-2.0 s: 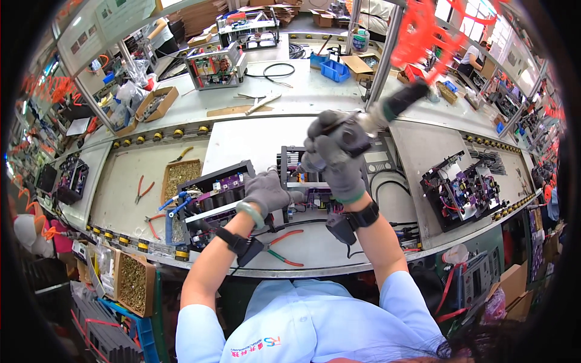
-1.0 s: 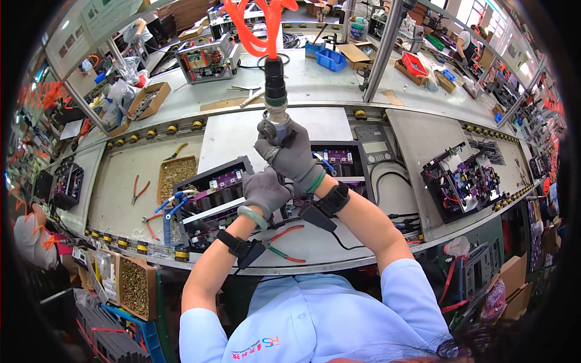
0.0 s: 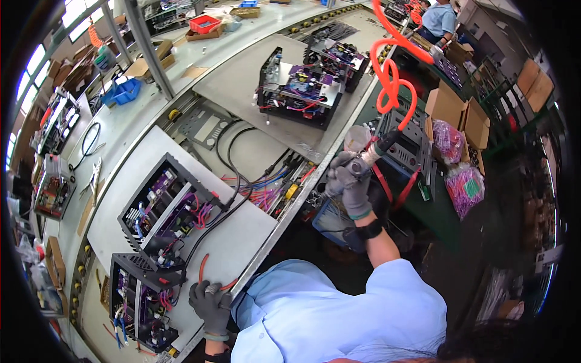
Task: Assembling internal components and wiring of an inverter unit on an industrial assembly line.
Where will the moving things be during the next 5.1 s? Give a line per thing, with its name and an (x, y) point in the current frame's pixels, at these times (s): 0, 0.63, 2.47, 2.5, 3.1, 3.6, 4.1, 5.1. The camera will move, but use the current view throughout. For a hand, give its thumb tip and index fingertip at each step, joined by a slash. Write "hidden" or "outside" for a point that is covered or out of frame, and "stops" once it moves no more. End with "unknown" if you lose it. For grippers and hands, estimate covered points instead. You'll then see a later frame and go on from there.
pneumatic screwdriver with orange coiled hose: (360, 165) (327, 172) hidden hidden hidden hidden hidden hidden
white pallet board: (186, 227) (169, 216) (103, 342) (102, 342) (108, 347) stops
black inverter unit with power cord: (168, 209) (168, 209) (102, 356) stops
red and green handled cutters: (209, 281) (271, 185) hidden hidden hidden hidden hidden hidden
gray pallet board: (272, 95) (272, 95) (167, 180) (160, 191) (150, 260) (149, 246) (182, 215) (182, 215)
open inverter chassis with purple circuit board: (298, 91) (298, 91) (207, 179) (199, 193) (142, 294) (145, 285) (148, 291) (159, 259)
open inverter chassis with purple circuit board: (336, 62) (336, 62) hidden hidden (195, 214) (207, 195) (144, 181) (217, 146)
left hand: (229, 296)/(217, 286) (266, 203)/(256, 199) (117, 360)/outside (118, 356)/(115, 362) (199, 318)/(186, 319) (125, 289)/(119, 283) (137, 329)/(137, 323) (184, 296)/(165, 292)
right hand: (337, 169)/(342, 159) (320, 192)/(326, 186) (200, 223)/(188, 213) (197, 236)/(184, 224) (230, 293)/(218, 293) (262, 247)/(255, 225) (174, 215)/(171, 188) (178, 198)/(175, 185)

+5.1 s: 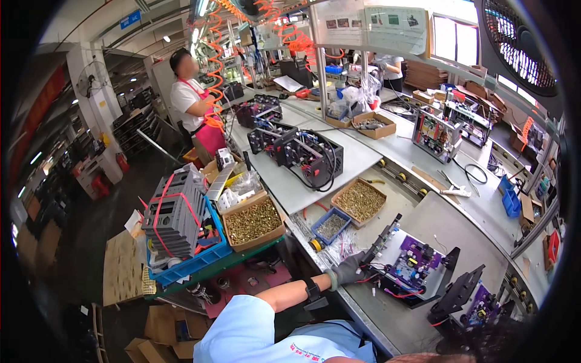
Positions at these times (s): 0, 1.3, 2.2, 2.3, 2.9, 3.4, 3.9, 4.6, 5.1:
open inverter chassis with purple circuit board: (413, 263) (420, 285) (426, 284) (426, 285) (424, 284) (425, 279) (430, 279) stops
open inverter chassis with purple circuit board: (477, 307) (493, 314) stops
left hand: (367, 274)/(371, 256) (368, 293)/(375, 263) (426, 261)/(431, 252) (425, 261)/(429, 254) (425, 260)/(428, 255) (419, 260)/(425, 253) (410, 304)/(412, 301) (439, 300)/(445, 298) (428, 302)/(435, 295)
right hand: (446, 278)/(454, 274) (454, 258)/(456, 260) (457, 276)/(454, 273) (456, 276)/(453, 275) (453, 276)/(453, 271) (445, 279)/(446, 271) (436, 310)/(441, 301) (434, 312)/(437, 305) (437, 299)/(442, 298)

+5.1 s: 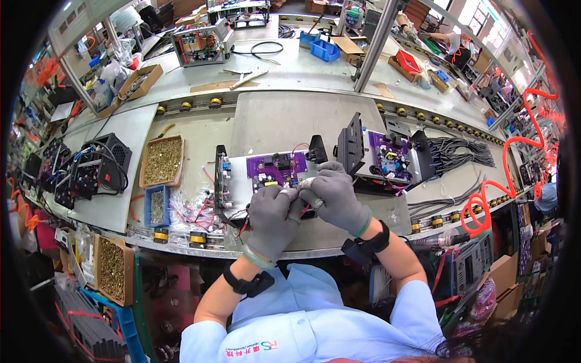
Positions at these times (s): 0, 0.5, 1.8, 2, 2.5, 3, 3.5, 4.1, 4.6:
red and blue wire pair: (303, 209) (305, 214) (311, 222) (297, 221) (296, 191) (311, 194) stops
left hand: (296, 203)/(296, 192) (292, 233)/(287, 223) (298, 248)/(296, 238) (284, 243)/(279, 235) (289, 194)/(308, 218) (309, 227)/(310, 205) stops
right hand: (303, 193)/(307, 189) (305, 179)/(304, 180) (301, 179)/(297, 179) (292, 184)/(280, 177) (302, 202)/(303, 198) (306, 177)/(304, 177) (305, 174)/(308, 174) (305, 178)/(306, 175) (302, 179)/(305, 175)

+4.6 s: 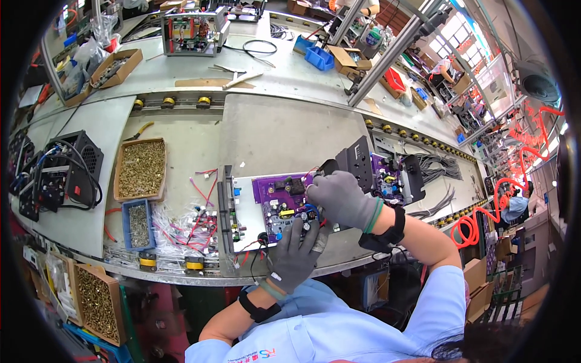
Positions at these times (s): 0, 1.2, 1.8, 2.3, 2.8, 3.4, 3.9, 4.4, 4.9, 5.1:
red and blue wire pair: (320, 216) hidden (315, 204) (315, 204) (315, 204) (315, 204) (315, 204) (315, 204) hidden hidden
thin black wire with white connector: (256, 261) (256, 261) (256, 261) (255, 273) (252, 271) (239, 259) (247, 203) (241, 188) (249, 202) (252, 208)
left hand: (315, 248)/(324, 228) (314, 247)/(320, 227) (225, 252)/(215, 248) (235, 254)/(221, 236) (252, 276)/(271, 272) (231, 274)/(228, 271) (245, 182)/(239, 188) (242, 173)/(237, 181) (256, 191)/(241, 197) (258, 204)/(238, 204)
right hand: (313, 200)/(317, 196) (307, 207)/(302, 205) (277, 265)/(261, 257) (274, 239)/(266, 232) (274, 246)/(263, 236) (253, 235)/(255, 219) (254, 230)/(246, 216) (247, 228)/(240, 219) (248, 216)/(250, 210) (247, 214)/(248, 214)

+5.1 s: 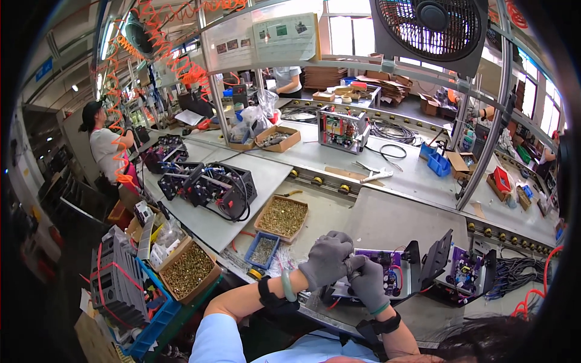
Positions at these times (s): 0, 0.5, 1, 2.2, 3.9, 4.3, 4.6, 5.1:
thin black wire with white connector: (354, 260) (354, 268) (342, 264) (330, 268) hidden (350, 271) stops
left hand: (358, 256)/(346, 253) (352, 266)/(357, 259) (338, 256)/(334, 245) (335, 275)/(336, 259) (346, 281)/(331, 250) (305, 250)/(308, 238) (303, 265)/(301, 261) (304, 260)/(303, 260)
right hand: (349, 265)/(349, 265) (348, 272)/(348, 269) (350, 266)/(350, 262) (347, 269)/(346, 267) (340, 264)/(339, 271) (383, 264)/(383, 252) (399, 272)/(398, 266) (398, 271)/(397, 266)

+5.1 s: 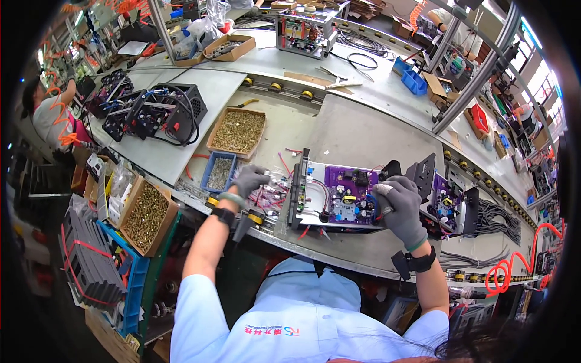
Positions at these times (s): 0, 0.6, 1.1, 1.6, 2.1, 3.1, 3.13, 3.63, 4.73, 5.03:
short wire harness with white connectors: (271, 180) (258, 151) (314, 159) (330, 164) (332, 163) (317, 162) (322, 158) (314, 160) hidden hidden
left hand: (264, 178)/(263, 177) (253, 131)/(256, 131) (346, 177)/(348, 168) (331, 179)/(330, 177) (332, 185)/(327, 179) (307, 164)/(308, 148) (299, 161)/(299, 143) (298, 184)/(292, 173) (270, 181)/(269, 180) (282, 157)/(274, 157)
right hand: (376, 194)/(375, 188) (327, 199)/(321, 185) (338, 186)/(343, 189) (375, 191)/(377, 183) (374, 192)/(375, 186) (321, 173)/(318, 168) (322, 170)/(320, 165) (318, 174)/(316, 171) (382, 189)/(382, 181) (381, 190)/(379, 183)

